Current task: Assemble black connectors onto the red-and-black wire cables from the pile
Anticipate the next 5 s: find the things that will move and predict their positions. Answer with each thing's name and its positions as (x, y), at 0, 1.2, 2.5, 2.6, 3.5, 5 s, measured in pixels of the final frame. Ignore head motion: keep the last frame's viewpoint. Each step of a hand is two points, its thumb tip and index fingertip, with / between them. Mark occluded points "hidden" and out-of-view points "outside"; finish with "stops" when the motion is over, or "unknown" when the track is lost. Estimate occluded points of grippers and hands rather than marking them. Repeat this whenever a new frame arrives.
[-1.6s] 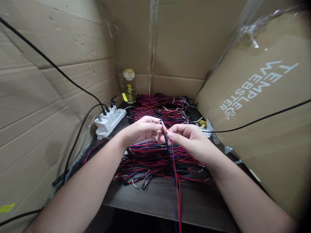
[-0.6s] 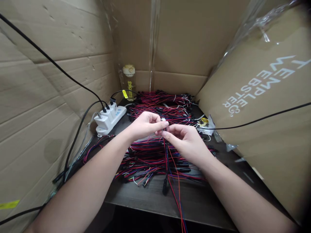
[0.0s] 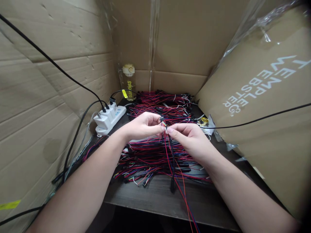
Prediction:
red, black and blue wire cable with black connector: (170, 150) (170, 151) (168, 149) (168, 149) (177, 143) (176, 153)
left hand: (170, 132)/(163, 131) (171, 134)/(163, 125) (174, 130)/(168, 130) (175, 129)/(168, 129) (171, 134)/(161, 136) (173, 140)/(169, 142)
right hand: (164, 130)/(162, 137) (168, 128)/(169, 137) (165, 136)/(169, 121) (165, 136)/(169, 121) (177, 140)/(179, 132) (176, 138)/(177, 140)

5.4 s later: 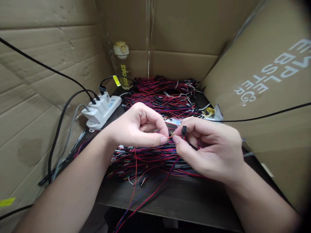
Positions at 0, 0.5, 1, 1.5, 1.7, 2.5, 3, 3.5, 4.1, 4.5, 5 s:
red, black and blue wire cable with black connector: (177, 159) (177, 162) (176, 164) (174, 163) (172, 161) (170, 154) (168, 152) (167, 150) (171, 150) stops
left hand: (171, 143)/(166, 143) (173, 142)/(165, 143) (171, 140)/(161, 140) (168, 136)/(163, 139) (169, 134)/(165, 141) (164, 130)/(160, 136) (163, 129)/(160, 135) (165, 129)/(161, 135) (159, 125)/(154, 134) (161, 136)/(153, 139) (160, 134)/(151, 138)
right hand: (176, 138)/(180, 142) (174, 139)/(182, 147) (174, 143)/(177, 148) (173, 140)/(181, 149) (171, 139)/(184, 151) (169, 132)/(172, 141) (170, 131)/(175, 141) (171, 131)/(175, 140) (172, 131)/(175, 139) (173, 132)/(175, 140) (171, 132)/(172, 141)

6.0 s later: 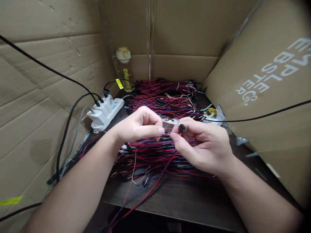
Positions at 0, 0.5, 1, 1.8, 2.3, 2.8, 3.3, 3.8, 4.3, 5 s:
red, black and blue wire cable with black connector: (175, 153) (175, 152) (174, 152) (174, 149) (173, 148) (176, 147) (175, 148) (173, 149) (175, 150) (178, 125)
left hand: (169, 133)/(156, 141) (172, 132)/(160, 142) (172, 130)/(156, 140) (179, 124)/(162, 135) (179, 132)/(158, 136) (162, 127)/(153, 135) (162, 127)/(151, 135) (163, 127)/(148, 132) (163, 127)/(148, 132) (165, 157)/(175, 157)
right hand: (174, 134)/(176, 144) (173, 134)/(176, 144) (173, 133)/(177, 142) (174, 130)/(175, 137) (173, 130)/(176, 139) (170, 131)/(169, 134) (168, 132)/(171, 135) (169, 133)/(173, 136) (170, 133)/(170, 136) (237, 83)/(233, 90)

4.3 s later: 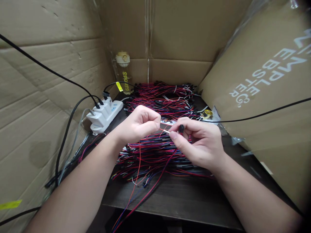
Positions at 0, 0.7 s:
red, black and blue wire cable with black connector: (175, 150) (177, 126)
left hand: (163, 128)/(149, 133) (167, 156)/(175, 156)
right hand: (170, 133)/(170, 136) (231, 87)/(227, 93)

